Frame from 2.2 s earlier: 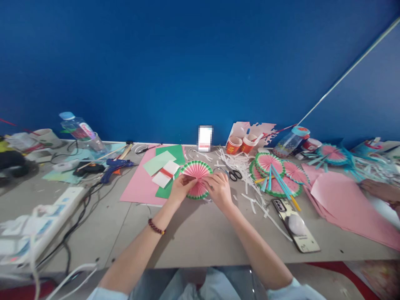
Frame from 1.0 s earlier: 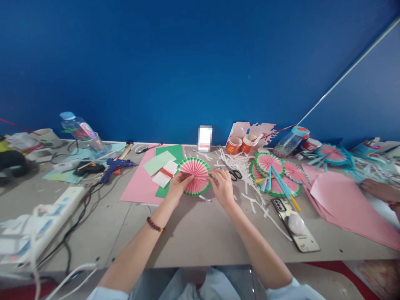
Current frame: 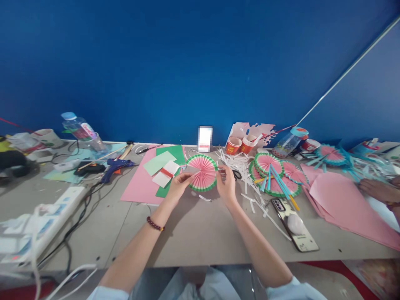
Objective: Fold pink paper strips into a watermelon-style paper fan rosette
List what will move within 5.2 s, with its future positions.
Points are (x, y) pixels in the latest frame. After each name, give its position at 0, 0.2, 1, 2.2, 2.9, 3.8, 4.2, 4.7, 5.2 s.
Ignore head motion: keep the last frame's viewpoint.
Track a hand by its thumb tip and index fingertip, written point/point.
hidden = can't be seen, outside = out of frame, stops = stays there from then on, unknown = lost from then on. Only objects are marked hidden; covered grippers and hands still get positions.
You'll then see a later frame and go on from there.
pink and green paper fan rosette: (202, 172) (202, 174) (204, 183) (204, 184) (205, 182) (198, 168) (195, 170) (195, 170) (205, 170)
left hand: (195, 177)/(194, 176) (196, 178)/(196, 177) (195, 176)/(197, 175) (196, 180)/(197, 181) (197, 182)/(199, 180) (193, 176)/(190, 170) (194, 181)/(196, 175) (192, 183)/(195, 178) (183, 179)/(181, 179)
right hand: (220, 173)/(218, 168) (217, 175)/(213, 169) (204, 181)/(201, 181) (201, 185)/(197, 187) (205, 181)/(202, 182) (205, 183)/(203, 175) (206, 183)/(205, 174) (203, 187)/(200, 179) (207, 184)/(207, 173)

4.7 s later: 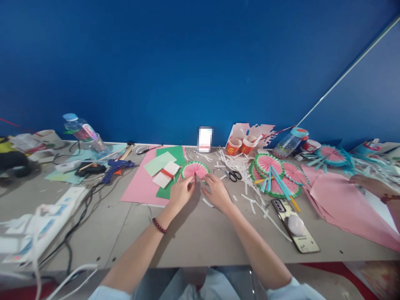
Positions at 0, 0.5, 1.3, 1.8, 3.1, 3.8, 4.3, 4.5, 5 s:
pink and green paper fan rosette: (195, 171) (206, 170) stops
pack of colored square paper: (173, 155) (173, 155) (174, 155) (173, 155) (172, 162) (170, 165) stops
white packet with red band: (166, 174) (166, 174) (166, 174) (154, 182) (137, 196) stops
left hand: (192, 184)/(195, 179) (183, 179)/(182, 180) (183, 168)/(184, 170) (176, 163)/(178, 167) (175, 179)/(178, 180) (173, 183)/(174, 186) stops
right hand: (203, 188)/(201, 180) (207, 185)/(207, 174) (209, 183)/(210, 177) (210, 184)/(210, 180) (187, 172)/(177, 169) (176, 179)/(174, 172) (176, 178)/(174, 172) (176, 177)/(175, 170) (177, 176)/(175, 169)

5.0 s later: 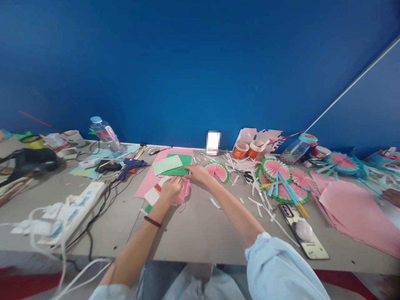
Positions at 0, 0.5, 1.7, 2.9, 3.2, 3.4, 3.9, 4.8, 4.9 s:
pack of colored square paper: (179, 166) (179, 165) (176, 164) (177, 164) (174, 164) (173, 162) (178, 154) (181, 161) (181, 161)
left hand: (180, 182)/(181, 185) (180, 182)/(181, 185) (180, 178)/(180, 178) (177, 177)/(181, 173) (175, 176)/(179, 173) (174, 167)/(177, 166) (172, 140)/(176, 140) (177, 152)/(179, 153) (177, 152)/(179, 153)
right hand: (185, 176)/(184, 169) (183, 178)/(183, 170) (182, 173)/(182, 166) (189, 159)/(187, 159) (184, 167)/(182, 167) (183, 159)/(182, 160) (184, 136)/(185, 139) (188, 133)/(187, 136) (188, 133)/(186, 136)

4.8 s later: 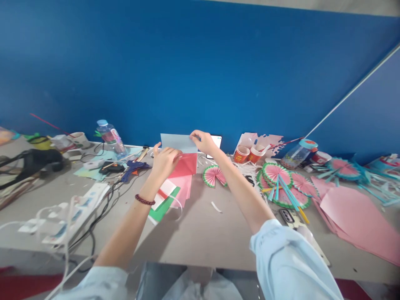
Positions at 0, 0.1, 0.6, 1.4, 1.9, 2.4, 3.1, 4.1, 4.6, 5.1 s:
light blue paper sheet: (179, 142) (178, 143) (178, 150) (197, 118) (228, 149) (234, 175) (236, 178) (227, 188) (227, 189) (219, 201)
dark green paper strip: (159, 212) (159, 212) (159, 212) (159, 212) (159, 212) (159, 212) (159, 212) (148, 216) (151, 201) (155, 202)
left hand: (180, 155)/(182, 156) (180, 155)/(182, 156) (180, 156)/(180, 156) (182, 154)/(179, 159) (181, 155)/(182, 156) (181, 153)/(181, 156) (179, 147)/(180, 149) (180, 202)/(176, 203) (172, 201)/(171, 199) (213, 191)/(212, 190)
right hand: (191, 136)/(190, 140) (191, 137)/(189, 140) (184, 148)/(189, 146) (224, 117)/(221, 121) (252, 148)/(250, 155) (256, 174)/(255, 178) (253, 176)/(253, 180) (244, 179)/(245, 182) (241, 180)/(242, 183) (234, 182)/(233, 185)

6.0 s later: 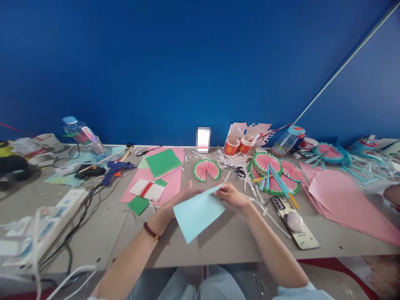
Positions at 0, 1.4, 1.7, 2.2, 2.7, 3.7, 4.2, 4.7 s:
light blue paper sheet: (198, 212) (197, 203) (196, 207) (196, 209) (196, 210) (196, 211) (195, 208) (196, 206)
left hand: (190, 181)/(200, 189) (201, 192)/(200, 190) (202, 193)/(202, 193) (204, 197)/(205, 194) (203, 197)/(205, 194) (204, 198)/(205, 195) (204, 194)/(201, 193) (200, 190)/(199, 191)
right hand: (214, 193)/(212, 194) (206, 192)/(207, 190) (209, 192)/(207, 185) (212, 193)/(208, 188) (212, 193)/(208, 189) (211, 192)/(209, 190) (210, 188)/(210, 190) (210, 187)/(212, 191)

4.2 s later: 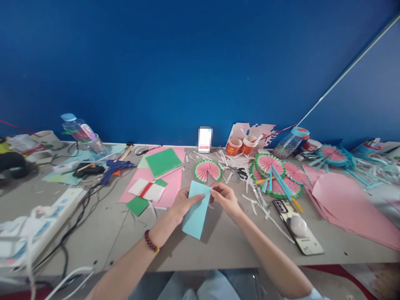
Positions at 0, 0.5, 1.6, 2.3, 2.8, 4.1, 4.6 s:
light blue paper sheet: (196, 210) (196, 207) (199, 211) (202, 206) (202, 205) (198, 189) (192, 185)
left hand: (205, 196)/(202, 195) (202, 191)/(201, 193) (194, 186)/(193, 192) (199, 189)/(193, 199) (197, 188)/(196, 195) (199, 188)/(198, 190) (191, 182)/(195, 187)
right hand: (212, 190)/(211, 192) (212, 189)/(213, 193) (213, 189)/(215, 193) (216, 185)/(218, 189) (217, 185)/(219, 189) (212, 188)/(211, 182) (200, 208)/(200, 187)

